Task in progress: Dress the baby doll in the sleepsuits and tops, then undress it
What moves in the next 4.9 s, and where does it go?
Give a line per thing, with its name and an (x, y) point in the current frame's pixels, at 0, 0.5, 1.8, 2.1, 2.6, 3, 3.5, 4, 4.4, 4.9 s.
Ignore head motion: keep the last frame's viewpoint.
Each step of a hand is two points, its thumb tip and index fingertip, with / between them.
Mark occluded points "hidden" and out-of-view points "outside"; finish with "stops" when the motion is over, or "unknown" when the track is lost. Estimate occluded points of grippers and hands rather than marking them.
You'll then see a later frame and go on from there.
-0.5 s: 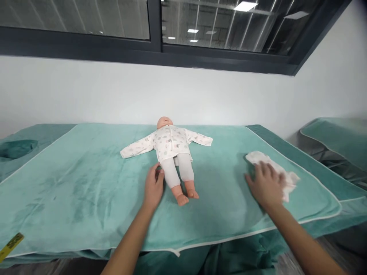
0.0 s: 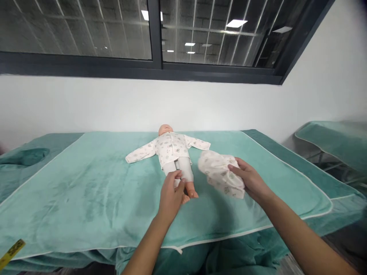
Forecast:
white printed baby pants: (222, 173) (182, 189) (168, 197) (170, 175) (170, 194) (172, 191) (181, 205) (178, 213) (185, 219) (190, 213)
left hand: (183, 179)/(182, 173) (175, 175)/(172, 171) (162, 164)/(157, 168) (154, 140)/(152, 142) (160, 137)/(163, 138) (171, 160)/(172, 159) (186, 182)/(186, 167) (181, 187)/(182, 179) (193, 200)/(198, 197) (198, 186)/(199, 183)
right hand: (230, 166)/(225, 161) (187, 192)/(189, 187) (182, 174)/(187, 172) (183, 133)/(197, 139) (177, 185)/(180, 184) (181, 142)/(171, 154) (179, 157)/(175, 161) (184, 190)/(177, 187) (201, 195)/(198, 193) (200, 185)/(195, 182)

